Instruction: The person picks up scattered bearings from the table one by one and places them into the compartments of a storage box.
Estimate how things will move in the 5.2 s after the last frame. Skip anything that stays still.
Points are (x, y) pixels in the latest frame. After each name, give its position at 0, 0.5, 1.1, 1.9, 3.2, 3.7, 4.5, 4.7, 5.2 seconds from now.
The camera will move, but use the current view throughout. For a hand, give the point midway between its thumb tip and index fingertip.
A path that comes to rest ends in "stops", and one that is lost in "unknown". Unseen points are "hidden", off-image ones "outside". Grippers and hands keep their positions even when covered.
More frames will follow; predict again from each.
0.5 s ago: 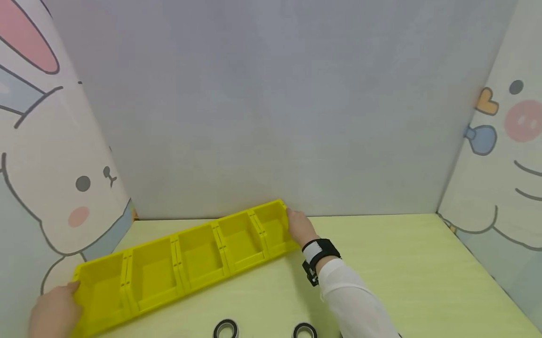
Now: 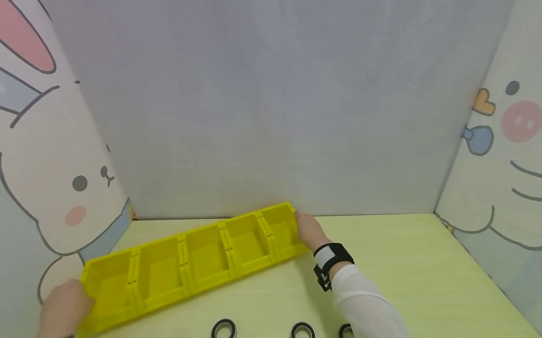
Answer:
yellow five-compartment storage box: (205, 257) (219, 257) (247, 254) (279, 255) (289, 254) stops
right hand: (288, 212) (302, 215) (330, 220) (361, 228) (373, 247) (362, 315) (356, 329) stops

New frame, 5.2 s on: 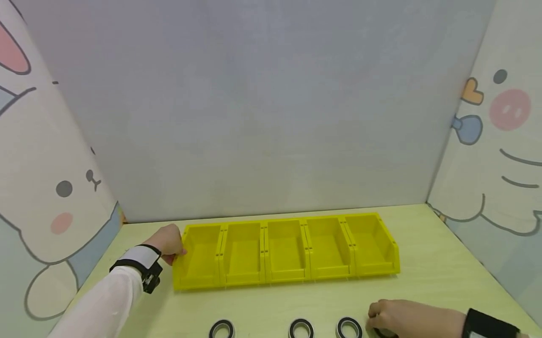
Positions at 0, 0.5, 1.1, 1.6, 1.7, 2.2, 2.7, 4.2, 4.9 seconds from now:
black and silver ring bearing: (384, 330) (380, 262) (369, 232) (361, 239) (361, 240) stops
right hand: (354, 320) (356, 258) (349, 231) (341, 235) (341, 237) (337, 230) (324, 222) (320, 320) (329, 316)

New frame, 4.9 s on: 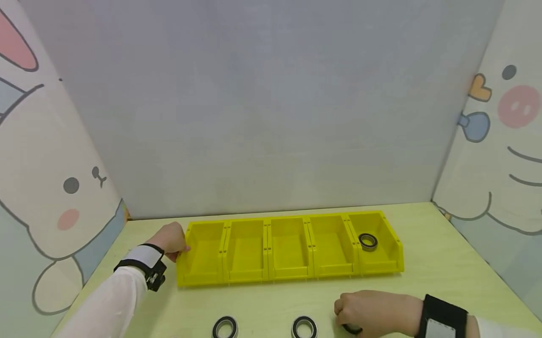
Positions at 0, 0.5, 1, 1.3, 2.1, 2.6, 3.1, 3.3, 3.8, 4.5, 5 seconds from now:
black and silver ring bearing: (352, 325) (337, 269) (327, 239) (328, 234) (323, 244) stops
right hand: (332, 314) (320, 268) (311, 237) (313, 233) (309, 238) (298, 212) (285, 246) (285, 271) (283, 309) (285, 322) (285, 320)

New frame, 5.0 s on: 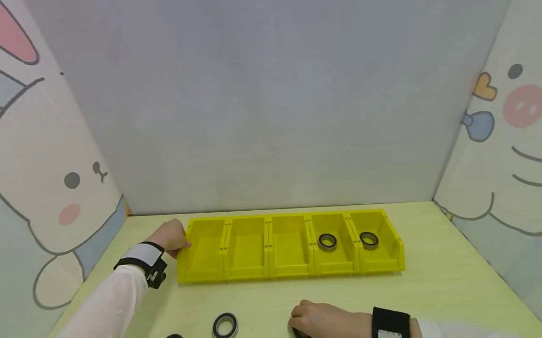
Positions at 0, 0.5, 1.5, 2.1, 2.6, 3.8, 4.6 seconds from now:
black and silver ring bearing: (302, 329) (294, 293) (286, 238) (284, 241) (285, 245) stops
right hand: (285, 317) (282, 286) (276, 237) (276, 238) (275, 242) (225, 255) (206, 317)

